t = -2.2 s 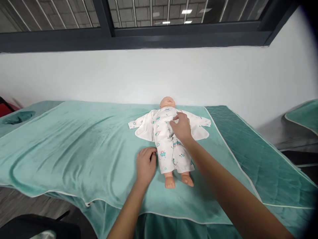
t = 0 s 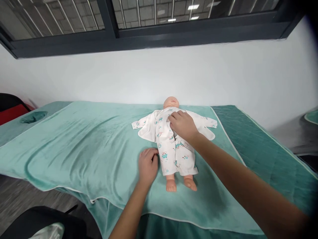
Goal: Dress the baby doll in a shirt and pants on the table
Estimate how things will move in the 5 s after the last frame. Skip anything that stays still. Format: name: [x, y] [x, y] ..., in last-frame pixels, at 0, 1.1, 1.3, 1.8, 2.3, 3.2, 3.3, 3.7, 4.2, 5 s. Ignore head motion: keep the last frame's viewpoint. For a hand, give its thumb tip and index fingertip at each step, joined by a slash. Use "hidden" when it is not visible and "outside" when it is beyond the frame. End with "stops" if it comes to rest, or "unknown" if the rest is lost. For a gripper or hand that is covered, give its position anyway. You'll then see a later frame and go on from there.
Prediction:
left hand: [154, 155]/[160, 155] [154, 155]/[160, 155] [154, 155]/[160, 155] [155, 156]/[161, 155] [164, 176]/[165, 170] [159, 175]/[158, 175] [156, 178]/[156, 178] [159, 174]/[165, 169] [184, 172]/[186, 171] [182, 177]/[185, 180]
right hand: [173, 121]/[170, 121] [175, 132]/[174, 130] [173, 133]/[174, 133] [177, 143]/[175, 137] [179, 173]/[175, 168] [179, 175]/[174, 175] [179, 179]/[174, 179] [200, 172]/[188, 162] [196, 172]/[195, 176] [197, 178]/[196, 180]

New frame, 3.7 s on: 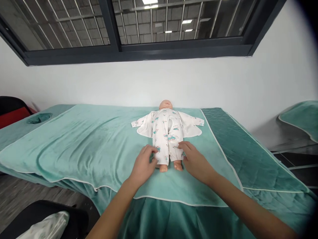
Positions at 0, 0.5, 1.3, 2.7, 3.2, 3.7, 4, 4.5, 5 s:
left hand: [154, 159]/[159, 155] [174, 157]/[175, 156] [172, 161]/[174, 162] unknown
right hand: [186, 157]/[177, 150] [183, 157]/[182, 159] [183, 162]/[183, 163] unknown

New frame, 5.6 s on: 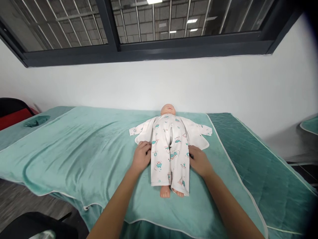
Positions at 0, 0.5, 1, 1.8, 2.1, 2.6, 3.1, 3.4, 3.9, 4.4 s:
white printed baby shirt: [149, 131] [149, 135] [156, 129] [170, 137] stops
left hand: [150, 149]/[153, 152] [139, 139]/[136, 139] unknown
right hand: [186, 153]/[184, 155] [202, 143]/[208, 144] [176, 143]/[178, 147] [173, 115]/[171, 115] [172, 114]/[169, 114] [171, 113]/[169, 112] [170, 116]/[169, 115] [169, 117]/[169, 115] [172, 116]/[170, 116] [173, 116]/[170, 117]

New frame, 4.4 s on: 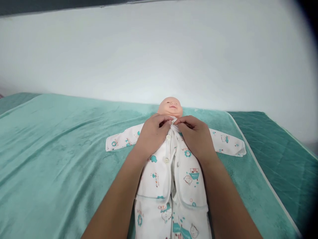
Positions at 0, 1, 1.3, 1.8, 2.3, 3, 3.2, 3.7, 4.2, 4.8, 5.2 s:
left hand: [170, 122]/[177, 120] [174, 125]/[173, 128] [172, 124]/[172, 128] [171, 122]/[169, 126] [172, 122]/[169, 126] [167, 133]/[169, 135] [170, 140]/[169, 143] [174, 140]/[169, 142] [173, 145]/[173, 140] [174, 145]/[172, 141] [171, 144]/[172, 142]
right hand: [181, 124]/[176, 126] [184, 125]/[176, 127] [185, 125]/[177, 127] [184, 125]/[175, 126] [184, 125]/[174, 127] [174, 137]/[179, 140] [176, 145]/[182, 148] [178, 140]/[179, 143] [179, 145]/[177, 141] [171, 151]/[172, 141] [172, 152]/[173, 141]

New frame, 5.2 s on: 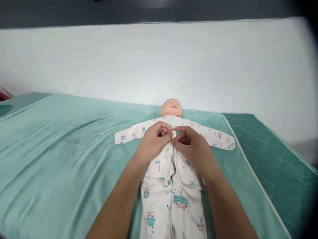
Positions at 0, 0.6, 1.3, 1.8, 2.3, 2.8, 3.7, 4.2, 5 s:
left hand: [172, 134]/[173, 132] [170, 142]/[168, 145] [177, 152]/[172, 152] [179, 152]/[173, 152] [177, 151]/[173, 151] [178, 153]/[173, 151] [179, 150]/[174, 150] [177, 149]/[173, 150] [173, 152]/[173, 150]
right hand: [173, 140]/[173, 132] [177, 154]/[185, 155] [179, 143]/[184, 158] [176, 144]/[182, 159] [175, 143]/[180, 159] [179, 138]/[181, 153] [178, 140]/[177, 152] [176, 147]/[175, 148] [176, 151]/[174, 150]

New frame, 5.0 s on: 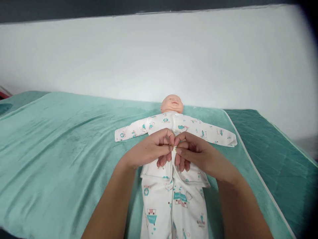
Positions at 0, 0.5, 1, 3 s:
white printed baby pants: [173, 206] [173, 206] [173, 206] [178, 213]
white printed baby shirt: [174, 145] [175, 145] [172, 144] [176, 162]
left hand: [173, 149]/[173, 147] [171, 141]/[170, 141] [146, 128]/[153, 118] outside
right hand: [176, 148]/[175, 147] [189, 135]/[188, 137] [183, 130]/[180, 118] outside

